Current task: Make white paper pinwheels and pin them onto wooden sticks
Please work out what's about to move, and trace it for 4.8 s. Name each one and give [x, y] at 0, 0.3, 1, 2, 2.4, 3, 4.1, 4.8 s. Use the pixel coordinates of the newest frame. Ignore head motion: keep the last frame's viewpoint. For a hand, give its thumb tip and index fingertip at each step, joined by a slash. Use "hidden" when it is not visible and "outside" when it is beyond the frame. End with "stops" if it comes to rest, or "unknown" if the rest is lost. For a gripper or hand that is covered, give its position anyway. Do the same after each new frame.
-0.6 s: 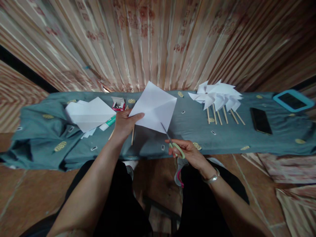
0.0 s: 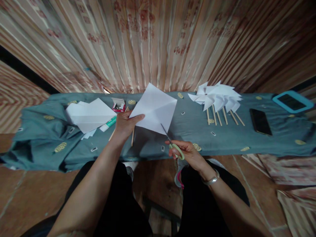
square sheet of white paper: [155, 109] [159, 112] [158, 112] [162, 114] [164, 117] [165, 118] [164, 137] [166, 117]
scissors with light green handles: [171, 143] [172, 142] [172, 141] [174, 141] [175, 142] [175, 141] [196, 130] [191, 119]
left hand: [145, 116]/[142, 114] [149, 117]/[146, 117] [149, 117]/[146, 116] [153, 120]/[150, 118] [155, 121]/[152, 120] [155, 122]/[153, 120] [153, 135]/[151, 135] [165, 126]/[164, 121]
right hand: [171, 150]/[164, 144] [171, 148]/[164, 142] [170, 149]/[165, 142] [171, 147]/[168, 143] [172, 148]/[168, 142] [171, 147]/[168, 142] [185, 136]/[189, 122] [177, 123]/[184, 117]

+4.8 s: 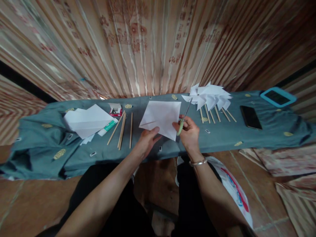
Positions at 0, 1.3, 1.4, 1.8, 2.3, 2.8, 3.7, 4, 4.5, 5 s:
square sheet of white paper: [161, 118] [142, 107] [142, 107] [144, 108] [145, 108] [145, 109] [148, 111] [148, 111] [148, 111] [151, 112]
scissors with light green handles: [184, 118] [162, 141] [162, 141] [162, 140] stops
left hand: [159, 127]/[159, 122] [133, 109]/[132, 105] [134, 110]/[133, 106] [135, 112]/[137, 108] [134, 112]/[136, 107] [134, 113]/[136, 108] [138, 114]/[139, 109] [137, 114]/[139, 109] [138, 114]/[139, 109] [140, 116]/[142, 111]
right hand: [171, 123]/[178, 118] [156, 148]/[157, 146] stops

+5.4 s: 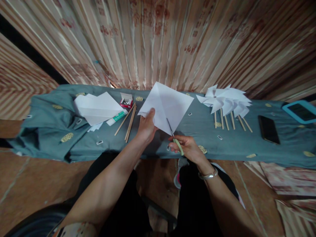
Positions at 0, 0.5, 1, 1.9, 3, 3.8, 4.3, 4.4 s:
square sheet of white paper: [165, 107] [168, 109] [168, 109] [169, 110] [169, 112] [154, 105] [169, 140] [169, 140]
scissors with light green handles: [174, 138] [175, 137] [175, 137] [176, 137] [176, 136] [190, 137] [193, 127] [191, 127]
left hand: [154, 109]/[154, 104] [157, 110]/[159, 109] [157, 110]/[159, 110] [157, 112]/[160, 111] [158, 112]/[161, 112] [144, 108]/[143, 101] [165, 133]/[162, 133] [164, 132]/[163, 133]
right hand: [167, 146]/[168, 143] [167, 145]/[168, 143] [168, 144]/[169, 143] [167, 144]/[169, 144] [168, 143]/[168, 142] [184, 143]/[183, 141] [181, 136]/[184, 129] [179, 135]/[183, 130]

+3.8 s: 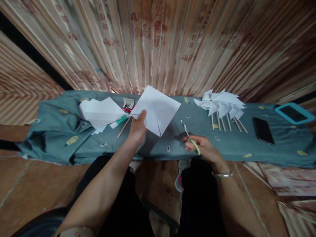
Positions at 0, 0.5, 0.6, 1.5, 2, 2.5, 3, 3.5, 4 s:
square sheet of white paper: [156, 109] [170, 140] [170, 141] [168, 115] [142, 101] [137, 99] stops
scissors with light green handles: [190, 138] [192, 128] [190, 128] [195, 113] [167, 128] [160, 136] stops
left hand: [146, 111]/[145, 105] [165, 134]/[163, 134] [165, 133]/[164, 134] [159, 114]/[157, 113] [133, 103]/[131, 98] [128, 103]/[126, 97] stops
right hand: [184, 143]/[183, 142] [181, 136]/[183, 131] [179, 136]/[182, 131] [181, 113]/[183, 113] [165, 132]/[159, 129] [155, 143]/[154, 142] [155, 142]/[154, 141] [155, 142]/[154, 141] [153, 145]/[154, 141]

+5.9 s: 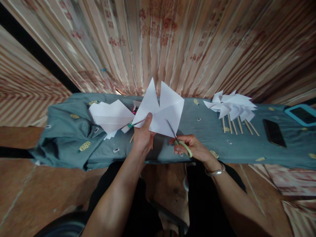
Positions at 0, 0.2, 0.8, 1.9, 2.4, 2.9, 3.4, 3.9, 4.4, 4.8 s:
square sheet of white paper: [160, 110] [160, 110] [161, 111] [163, 112] [166, 114] [166, 114] [166, 114] [166, 115] [151, 114] [172, 135]
scissors with light green handles: [177, 140] [177, 139] [177, 140] [178, 138] [180, 137] [179, 137] [179, 137] [180, 138] [192, 143] [206, 125]
left hand: [153, 113]/[149, 109] [154, 112]/[149, 108] [155, 112]/[150, 109] [158, 114]/[153, 111] [162, 115]/[155, 110] [162, 115]/[154, 110] [163, 115]/[155, 110] [162, 115]/[155, 112] [145, 114]/[139, 109] [168, 131]/[163, 127]
right hand: [172, 149]/[171, 147] [172, 150]/[172, 147] [172, 152]/[172, 148] [173, 150]/[175, 149] [173, 150]/[175, 148] [172, 149]/[175, 149] [173, 149]/[177, 149] [173, 150]/[173, 149] [187, 151]/[185, 147] [193, 131]/[195, 127]

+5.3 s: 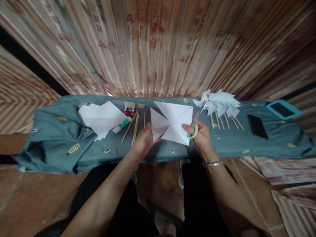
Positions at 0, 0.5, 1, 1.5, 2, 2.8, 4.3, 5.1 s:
square sheet of white paper: [171, 123] [169, 118] [154, 110] [154, 107] [157, 108] [155, 108] [158, 110] [160, 111]
scissors with light green handles: [196, 120] [193, 119] [178, 134] [171, 142] [171, 142] [171, 141] [172, 140] [172, 139]
left hand: [154, 122]/[161, 123] [168, 118]/[166, 114] [146, 110]/[146, 106] [145, 110]/[144, 103] [147, 110]/[147, 104] [146, 111]/[145, 104] [148, 112]/[148, 105] [151, 113]/[150, 107]
right hand: [182, 127]/[185, 124] [178, 122]/[182, 122] [171, 135]/[168, 136] [169, 148]/[163, 148] [168, 145]/[163, 146] [167, 147]/[163, 147] [167, 147]/[165, 146] [167, 145]/[166, 146]

